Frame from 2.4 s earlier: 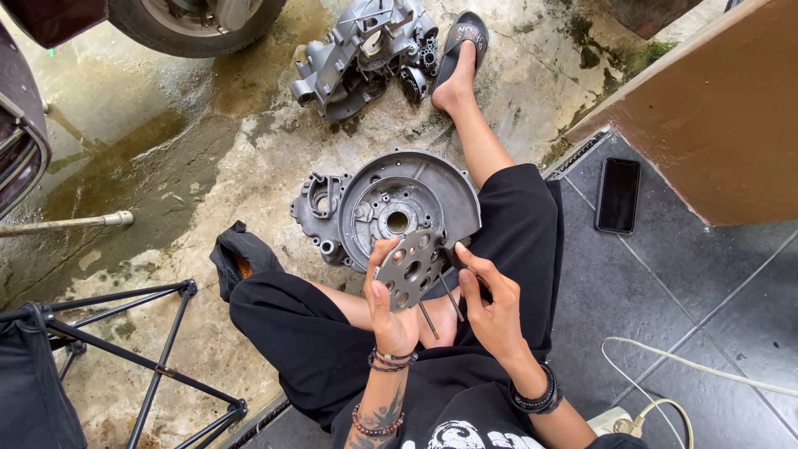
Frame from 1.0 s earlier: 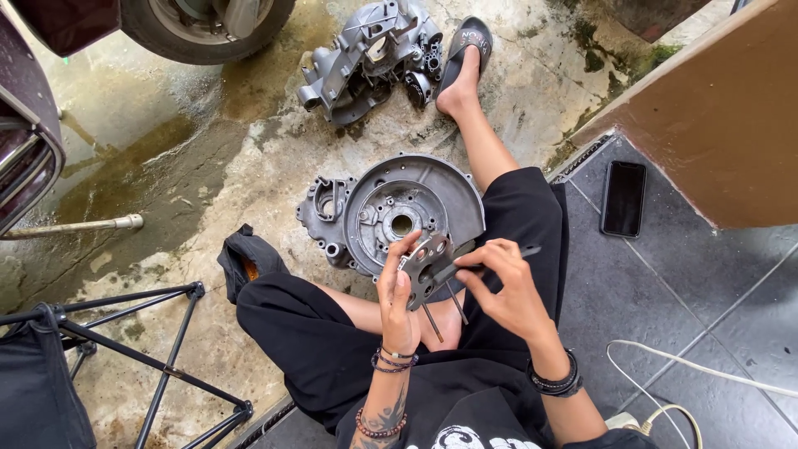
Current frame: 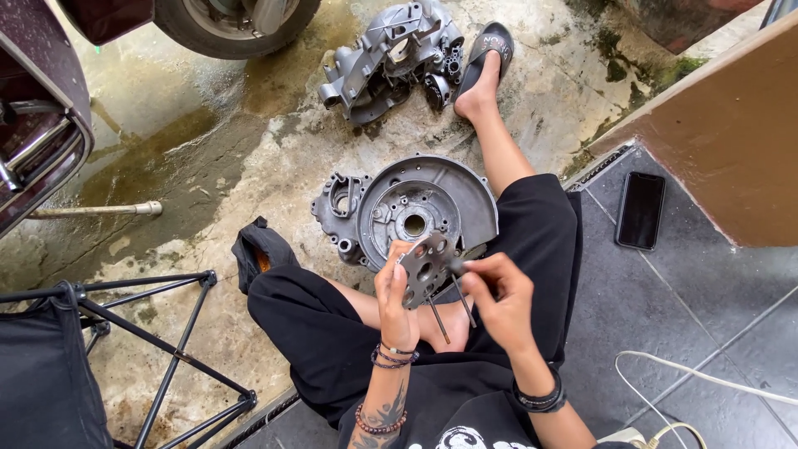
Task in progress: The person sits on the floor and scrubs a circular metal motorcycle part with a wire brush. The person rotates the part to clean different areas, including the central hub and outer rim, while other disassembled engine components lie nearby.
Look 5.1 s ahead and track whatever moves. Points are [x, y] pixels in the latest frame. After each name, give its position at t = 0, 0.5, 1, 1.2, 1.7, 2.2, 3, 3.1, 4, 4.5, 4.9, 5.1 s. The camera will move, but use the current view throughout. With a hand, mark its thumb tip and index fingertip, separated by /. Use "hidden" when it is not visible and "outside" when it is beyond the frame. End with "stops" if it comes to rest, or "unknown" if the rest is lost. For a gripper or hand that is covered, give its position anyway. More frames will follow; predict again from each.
round perforated metal plate with long studs: [424, 271] [434, 271] [415, 265] [421, 267] [428, 263] [432, 257] [429, 262] [432, 263] [424, 265] [436, 276] stops
small dark wire brush: [468, 269] [467, 266] [434, 286] [449, 276] [452, 273] [451, 285] [463, 296] [467, 284] [457, 295] [487, 262] [457, 302] [460, 304]
left hand: [399, 261]/[431, 254] [407, 267]/[439, 250] [380, 269]/[416, 253] [388, 275]/[422, 253] [402, 265]/[429, 241] [395, 259]/[408, 223] [399, 264]/[416, 230] [397, 265]/[418, 234] [384, 268]/[407, 245] [396, 276]/[422, 251] [408, 274]/[431, 248] [405, 276]/[429, 250]
right hand: [470, 268]/[470, 259] [463, 271]/[463, 265] [430, 288]/[434, 283] [432, 279]/[439, 274] [444, 279]/[448, 277] [439, 290]/[440, 288] [450, 298]/[451, 295] [455, 286]/[456, 288] [447, 292]/[451, 289] [488, 270]/[486, 267] [447, 302]/[448, 292] [449, 304]/[453, 299]

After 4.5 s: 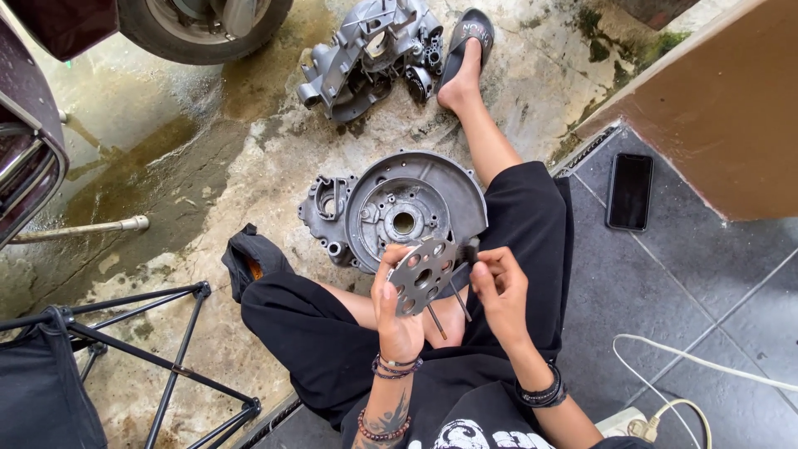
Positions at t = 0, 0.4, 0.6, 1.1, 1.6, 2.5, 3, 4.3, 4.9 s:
round perforated metal plate with long studs: [423, 276] [423, 268] [422, 272] [421, 274] [419, 273] [440, 277] [443, 269] [448, 275] [438, 278]
small dark wire brush: [475, 256] [447, 298] [450, 300] [446, 298] [450, 296] [468, 292] [463, 289] [464, 294] [464, 287]
left hand: [381, 279]/[407, 251] [392, 278]/[416, 248] [388, 280]/[413, 251] [378, 285]/[412, 256] [383, 286]/[417, 255] [408, 303]/[437, 266] [419, 302]/[443, 263] [425, 307]/[449, 267] [408, 303]/[436, 266]
right hand: [477, 264]/[475, 260] [437, 299]/[438, 289] [440, 301]/[443, 296] [431, 301]/[437, 293] [434, 296]/[439, 293] [454, 287]/[461, 291] [450, 289]/[459, 292] [453, 298]/[465, 301] [453, 289]/[464, 294]

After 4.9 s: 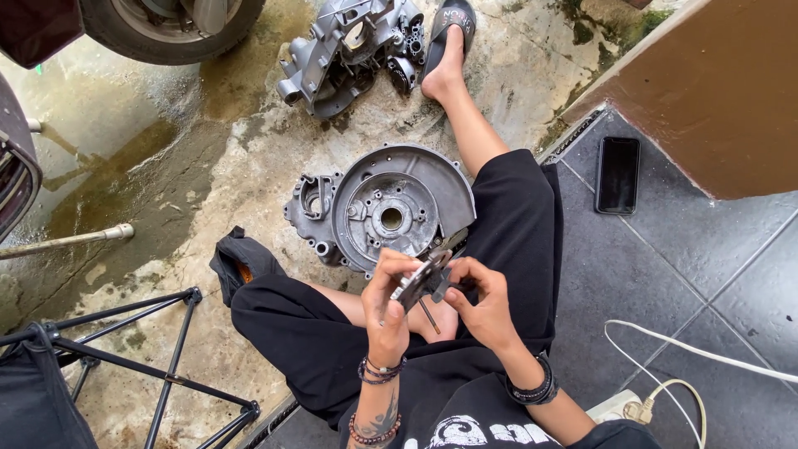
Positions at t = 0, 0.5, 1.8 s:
small dark wire brush: [453, 284] [466, 272] [439, 283]
left hand: [392, 306]/[420, 265] [412, 309]/[435, 268] [416, 290]/[420, 269]
right hand: [441, 286]/[452, 291] [461, 268]/[464, 290] [442, 283]/[436, 315]

